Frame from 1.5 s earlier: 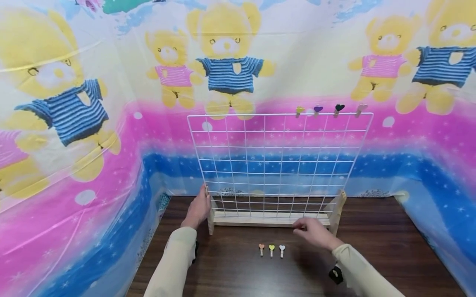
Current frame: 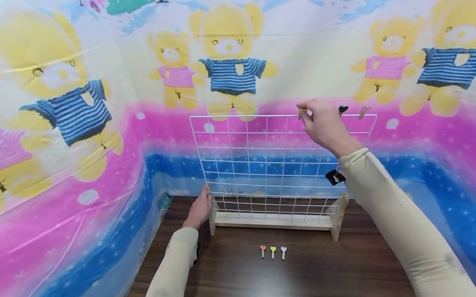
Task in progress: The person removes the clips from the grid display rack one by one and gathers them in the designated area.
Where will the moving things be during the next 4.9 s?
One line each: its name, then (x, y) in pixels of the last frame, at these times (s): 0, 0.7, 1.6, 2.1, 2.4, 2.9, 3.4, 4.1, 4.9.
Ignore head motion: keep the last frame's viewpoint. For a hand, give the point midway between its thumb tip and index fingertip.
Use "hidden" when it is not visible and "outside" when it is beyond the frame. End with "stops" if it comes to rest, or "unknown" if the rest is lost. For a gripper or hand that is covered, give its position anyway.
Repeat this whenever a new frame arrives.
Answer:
yellow heart clip: (302, 113) (301, 112) (311, 194) (302, 233) (300, 246) (299, 256) stops
right hand: (290, 113) (290, 113) (299, 190) (292, 227) (290, 240) (289, 248) stops

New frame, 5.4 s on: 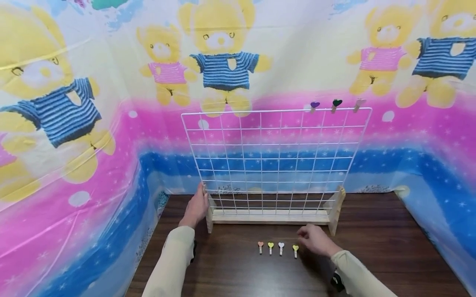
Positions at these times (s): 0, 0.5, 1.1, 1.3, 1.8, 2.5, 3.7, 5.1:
purple heart clip: (315, 106) (315, 106) (315, 106) (315, 106) (315, 107) (313, 106) (323, 170) (309, 247)
right hand: (290, 232) (294, 205) (305, 143) (305, 119) (302, 104) (301, 110) (312, 169) (299, 241)

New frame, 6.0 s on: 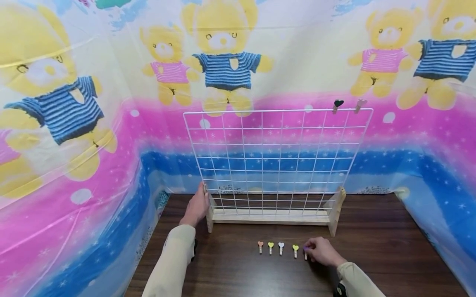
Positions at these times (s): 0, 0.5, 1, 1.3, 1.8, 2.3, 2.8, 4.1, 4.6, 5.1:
right hand: (297, 245) (296, 243) (295, 243) (295, 242) (296, 240) (301, 223) (308, 192) (329, 102) (324, 107) (326, 104)

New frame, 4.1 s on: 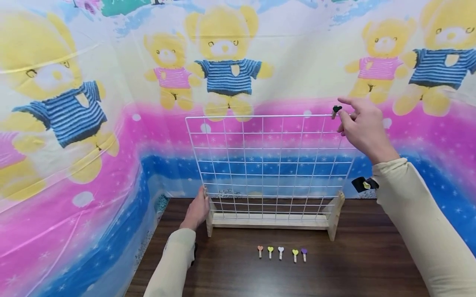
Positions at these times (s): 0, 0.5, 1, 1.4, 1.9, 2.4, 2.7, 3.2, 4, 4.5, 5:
dark green heart clip: (336, 111) (335, 111) (336, 108) (339, 125) (337, 161) (335, 179) (331, 188) (328, 196) (331, 203) (333, 214) (336, 223)
right hand: (328, 107) (323, 112) (325, 109) (327, 126) (326, 160) (324, 178) (320, 185) (317, 194) (321, 200) (323, 210) (326, 218)

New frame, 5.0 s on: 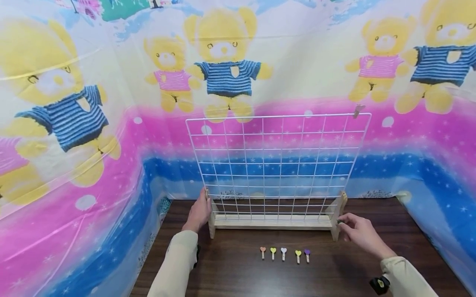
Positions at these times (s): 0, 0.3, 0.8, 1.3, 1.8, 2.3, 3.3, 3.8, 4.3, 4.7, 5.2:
dark green heart clip: (339, 223) (339, 226) (336, 229) (333, 233) (333, 241) (327, 250) (315, 253) stops
right hand: (329, 218) (327, 220) (324, 223) (322, 228) (322, 235) (317, 244) (306, 247) (304, 246) (309, 239) (323, 204) (356, 117)

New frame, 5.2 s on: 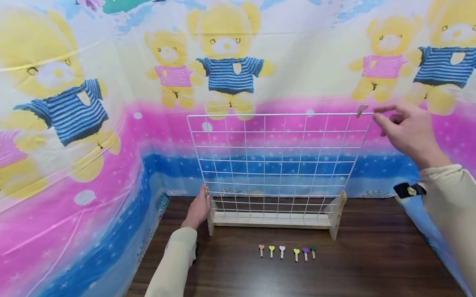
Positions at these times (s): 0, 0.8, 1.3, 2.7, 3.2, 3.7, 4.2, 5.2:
pale pink heart clip: (361, 111) (360, 110) (367, 104) (335, 215) (335, 216) (331, 220) (324, 234) (322, 253)
right hand: (359, 117) (346, 109) (355, 105) (324, 211) (322, 212) (319, 215) (312, 227) (312, 246)

